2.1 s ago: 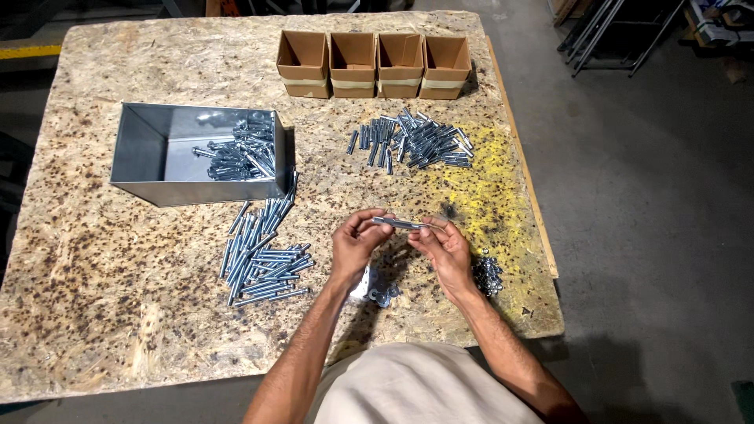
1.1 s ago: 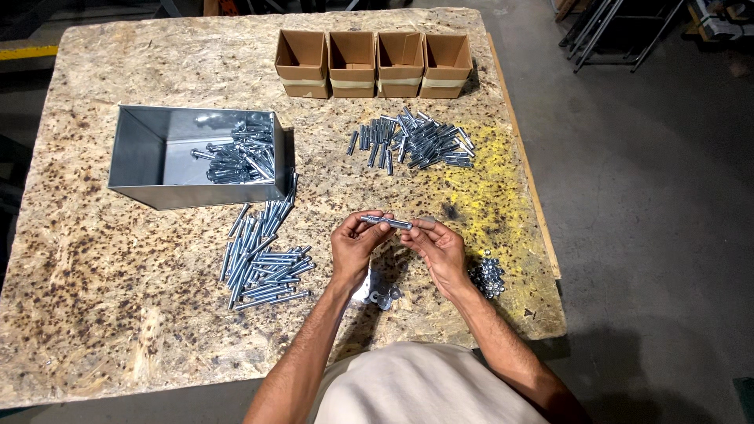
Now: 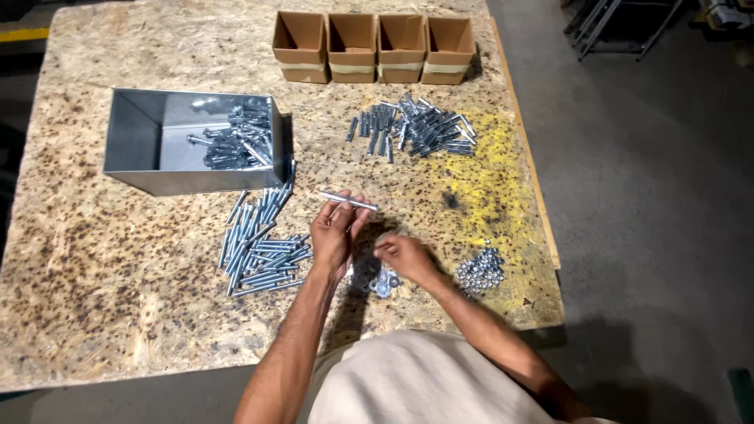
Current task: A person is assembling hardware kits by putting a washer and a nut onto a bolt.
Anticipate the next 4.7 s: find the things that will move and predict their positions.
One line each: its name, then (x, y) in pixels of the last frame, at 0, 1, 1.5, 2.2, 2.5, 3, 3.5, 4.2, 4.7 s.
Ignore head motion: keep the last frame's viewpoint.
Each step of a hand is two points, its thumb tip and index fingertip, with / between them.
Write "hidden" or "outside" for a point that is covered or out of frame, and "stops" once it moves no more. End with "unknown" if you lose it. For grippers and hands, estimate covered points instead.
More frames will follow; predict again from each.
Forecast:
flat steel washer: hidden (341, 173) (335, 190) (327, 195) (328, 196) (331, 199) (335, 198) (337, 197) hidden
steel hex nut: hidden hidden hidden hidden hidden (347, 177) (330, 195) (332, 195) (337, 198)
left hand: (350, 204)/(349, 193) (357, 216)/(354, 201) (356, 213)/(352, 199) (350, 216)/(346, 203) (351, 217)/(346, 204) (355, 219)/(350, 205) stops
right hand: (376, 255)/(375, 247) (351, 175)/(345, 168) (342, 189)/(337, 187) (476, 228)/(471, 226) (483, 241)/(482, 236) (354, 184)/(349, 175) (335, 203)/(318, 202) (332, 198)/(327, 198) (329, 201)/(340, 198)

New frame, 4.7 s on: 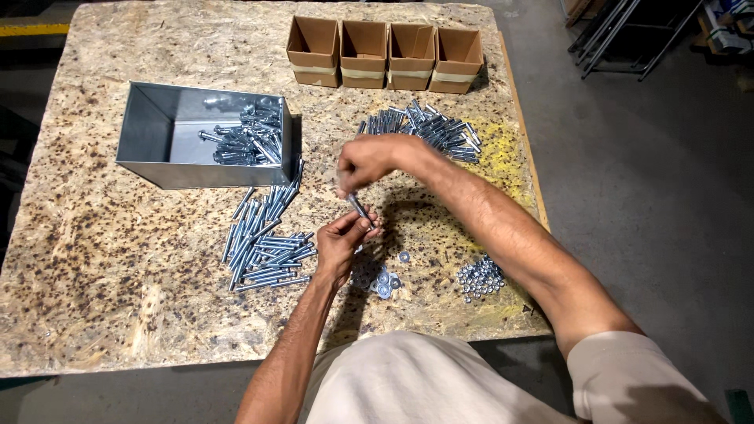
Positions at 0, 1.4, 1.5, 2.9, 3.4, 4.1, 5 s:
left hand: (368, 217)/(365, 206) (268, 133)/(259, 136) (272, 130)/(262, 131) (335, 258)/(333, 256) (294, 248)/(304, 248) (295, 228)/(301, 219) (351, 235)/(345, 228)
right hand: (341, 197)/(351, 195) (398, 209)/(394, 200) (407, 215)/(401, 204) (417, 268)/(415, 260) (416, 265)/(414, 258) (446, 208)/(445, 203) (454, 195)/(455, 188)

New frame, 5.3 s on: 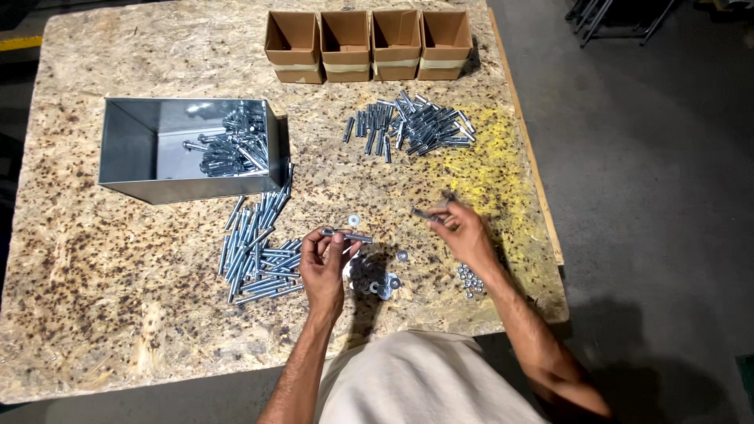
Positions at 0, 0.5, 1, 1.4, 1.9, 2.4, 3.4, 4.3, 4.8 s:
steel bolt: (348, 236) (349, 240) (366, 241) (380, 241) (342, 235) (353, 229) stops
metal anchor sleeve: (426, 216) (399, 244) (393, 244) (387, 242) (345, 235) (357, 229) stops
flat steel washer: (403, 256) (403, 256) (402, 255) (400, 254) (399, 253) (389, 216) (377, 221) stops
left hand: (335, 237)/(329, 232) (336, 242)/(329, 236) (357, 247)/(340, 232) (371, 247)/(361, 233) (326, 242)/(320, 234) (343, 237)/(329, 227) stops
right hand: (428, 224)/(430, 209) (405, 253)/(406, 241) (398, 252)/(397, 240) (389, 247)/(389, 233) (401, 265)/(402, 258) (393, 219)/(397, 207) (415, 212)/(422, 196) (479, 241)/(480, 238) (485, 232)/(488, 226)

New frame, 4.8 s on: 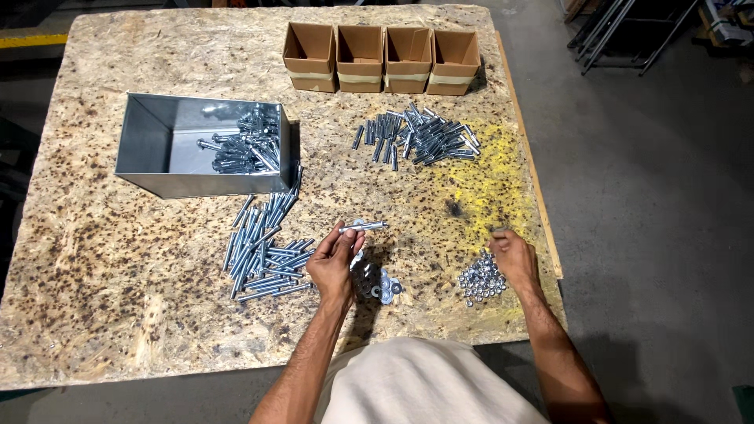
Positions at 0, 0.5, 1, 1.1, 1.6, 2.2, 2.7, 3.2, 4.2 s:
steel bolt: (363, 226) (368, 225) (372, 227) (372, 228) (373, 226) (371, 223) (377, 226) (337, 201) hidden
steel hex nut: (492, 239) (413, 221) (396, 226) (397, 226) (397, 226) (394, 220) (399, 224) hidden hidden
left hand: (352, 233)/(339, 224) (356, 233)/(344, 223) (359, 233)/(347, 222) (358, 233)/(347, 222) (358, 234)/(345, 223) (358, 235)/(347, 224) (358, 233)/(354, 223) (329, 202)/(327, 197) (269, 170)/(277, 143)
right hand: (488, 244)/(490, 238) (409, 231)/(411, 211) (393, 236)/(398, 217) (397, 236)/(400, 219) (403, 223)/(400, 214) (404, 220)/(403, 239) (402, 226)/(400, 216) (403, 230)/(406, 210) (446, 231)/(447, 219)

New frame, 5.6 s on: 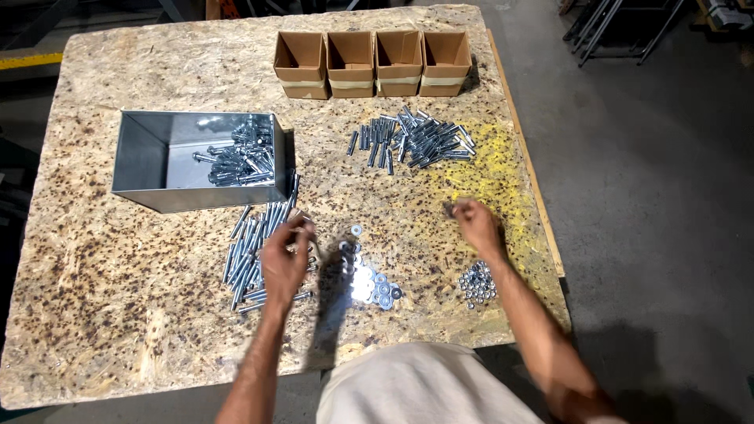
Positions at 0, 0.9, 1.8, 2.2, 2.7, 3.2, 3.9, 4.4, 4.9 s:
steel bolt: (313, 241) (371, 266) (361, 245) (364, 244) (388, 253) (368, 249) (371, 246) (376, 249) (379, 247)
metal anchor sleeve: hidden (453, 165) (413, 244) (410, 243) (394, 253) (371, 248) (374, 245) (380, 249) (383, 247)
left hand: (305, 229)/(306, 220) (368, 258)/(360, 240) (346, 249)/(336, 242) (347, 249)/(337, 242) (374, 260)/(366, 248) (350, 256)/(342, 246) (355, 252)/(345, 243) (361, 254)/(352, 244) (361, 252)/(352, 243)
right hand: (456, 211)/(456, 207) (458, 173)/(458, 164) (419, 246)/(425, 232) (416, 245)/(423, 237) (398, 257)/(407, 246) (477, 254)/(479, 245) (421, 252)/(418, 240) (408, 254)/(406, 246) (406, 252)/(405, 239)

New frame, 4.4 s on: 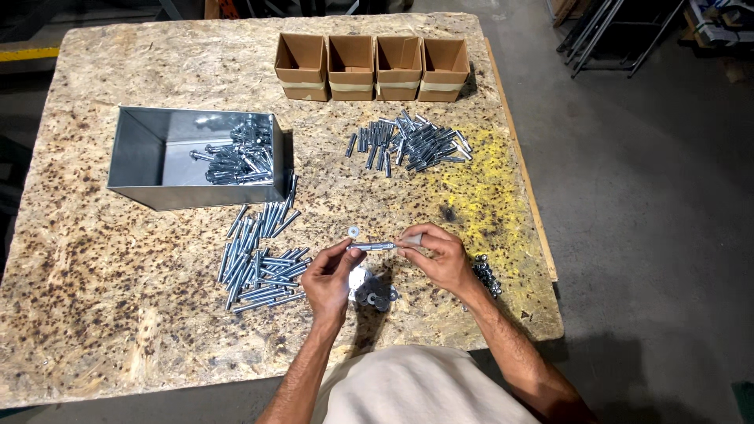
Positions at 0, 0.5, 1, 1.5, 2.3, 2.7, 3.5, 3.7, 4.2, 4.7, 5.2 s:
flat steel washer: hidden hidden hidden hidden hidden hidden (390, 294) (390, 294) (398, 262) (387, 239) (381, 239)
steel hex nut: (396, 244) (399, 244) (396, 260) (398, 247) (399, 246) (402, 245) (428, 242) stops
right hand: (402, 252)/(401, 244) (400, 250)/(399, 237) (414, 233)/(408, 255) (402, 253)/(401, 242) (400, 256)/(400, 239) (405, 245)/(397, 237) (426, 241)/(429, 240) (404, 254)/(411, 264) (399, 266)/(400, 261) (391, 242)/(390, 236) (436, 232)/(435, 218)

